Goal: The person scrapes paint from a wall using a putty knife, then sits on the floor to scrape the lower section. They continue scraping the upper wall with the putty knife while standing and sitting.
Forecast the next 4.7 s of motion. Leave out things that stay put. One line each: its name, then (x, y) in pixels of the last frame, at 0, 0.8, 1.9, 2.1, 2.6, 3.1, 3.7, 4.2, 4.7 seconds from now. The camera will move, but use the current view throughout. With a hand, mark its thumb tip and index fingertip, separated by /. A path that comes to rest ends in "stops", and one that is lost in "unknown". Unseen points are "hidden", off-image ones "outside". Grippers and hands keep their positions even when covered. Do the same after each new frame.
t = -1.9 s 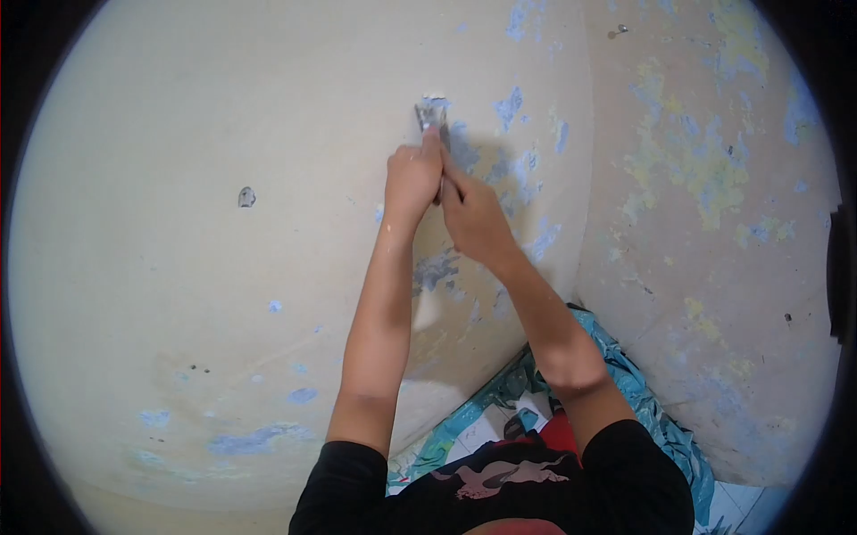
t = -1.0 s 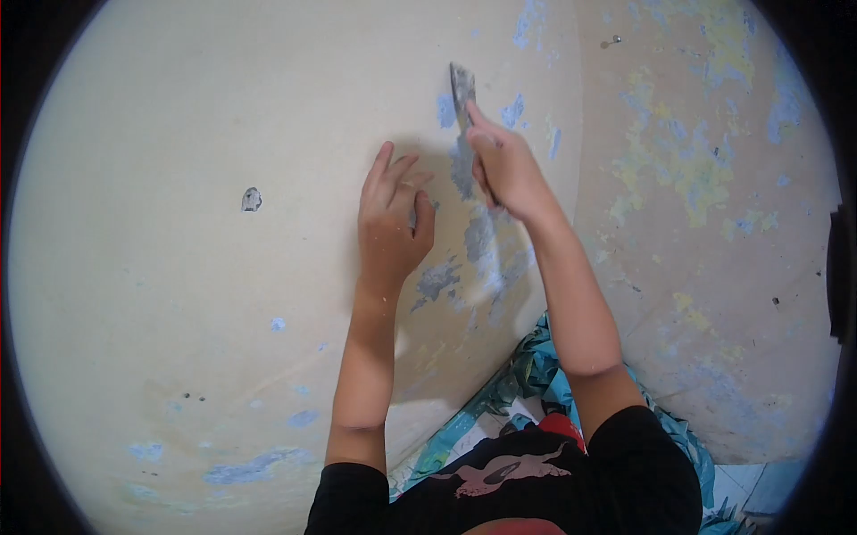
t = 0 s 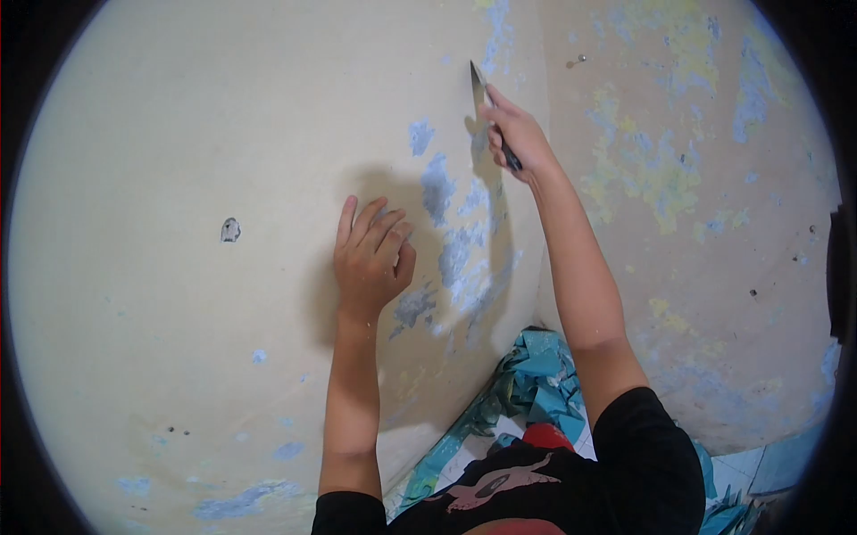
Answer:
putty knife with black handle: (491, 114) (527, 84) (532, 64) (535, 57) (524, 63) (519, 38) (515, 21) (516, 19) (507, 35)
right hand: (486, 112)/(486, 95) (520, 80)/(516, 70) (528, 62)/(520, 49) (532, 58)/(522, 44) (522, 65)/(515, 46) (515, 34)/(508, 18) (509, 22)/(502, 7) (512, 25)/(501, 10) (504, 37)/(494, 19)

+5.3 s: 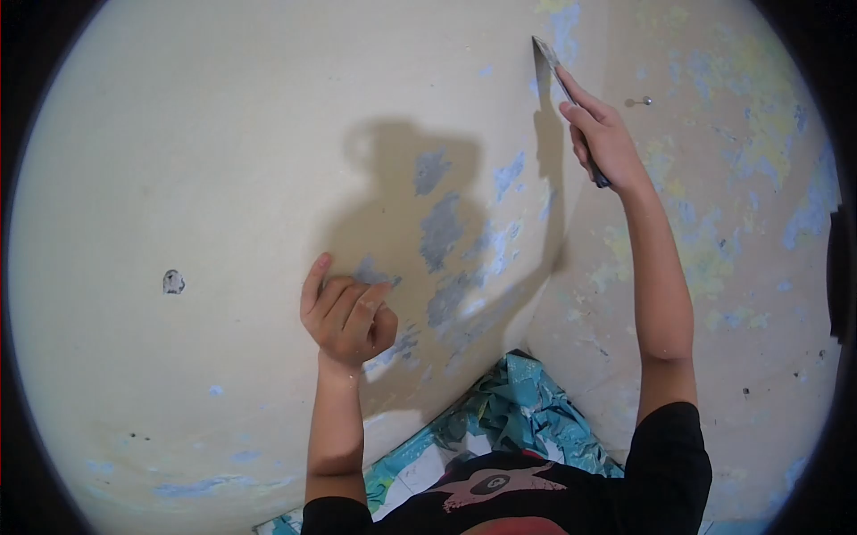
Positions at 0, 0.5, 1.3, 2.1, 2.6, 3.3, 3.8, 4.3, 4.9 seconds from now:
putty knife with black handle: (569, 107) (568, 75) (568, 75) (571, 86) (579, 69) (589, 412) (569, 475) (599, 347) (581, 217)
left hand: (366, 300)/(383, 291) (364, 297)/(384, 289) (362, 299)/(382, 288) (361, 300)/(382, 290) (366, 297)/(381, 287) (364, 304)/(377, 297) (452, 428)/(448, 428) (442, 423)/(443, 416) (441, 472)/(441, 479)
right hand: (566, 109)/(556, 80) (562, 73)/(554, 48) (624, 73)/(564, 41) (564, 73)/(554, 51) (568, 65)/(559, 47) (563, 501)/(567, 500) (568, 479)/(567, 482) (601, 355)/(594, 355) (583, 232)/(579, 207)

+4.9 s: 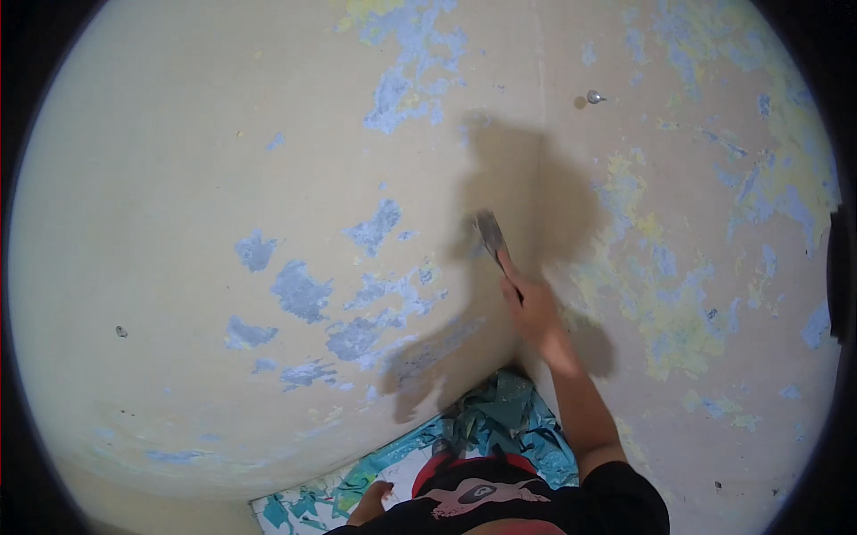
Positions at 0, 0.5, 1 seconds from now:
putty knife with black handle: (505, 263) (479, 216) (478, 234)
left hand: (393, 482)/(394, 488) (399, 469)/(402, 473) (386, 447)/(390, 451)
right hand: (506, 282)/(505, 250) (482, 234)/(481, 199) (476, 249)/(484, 220)

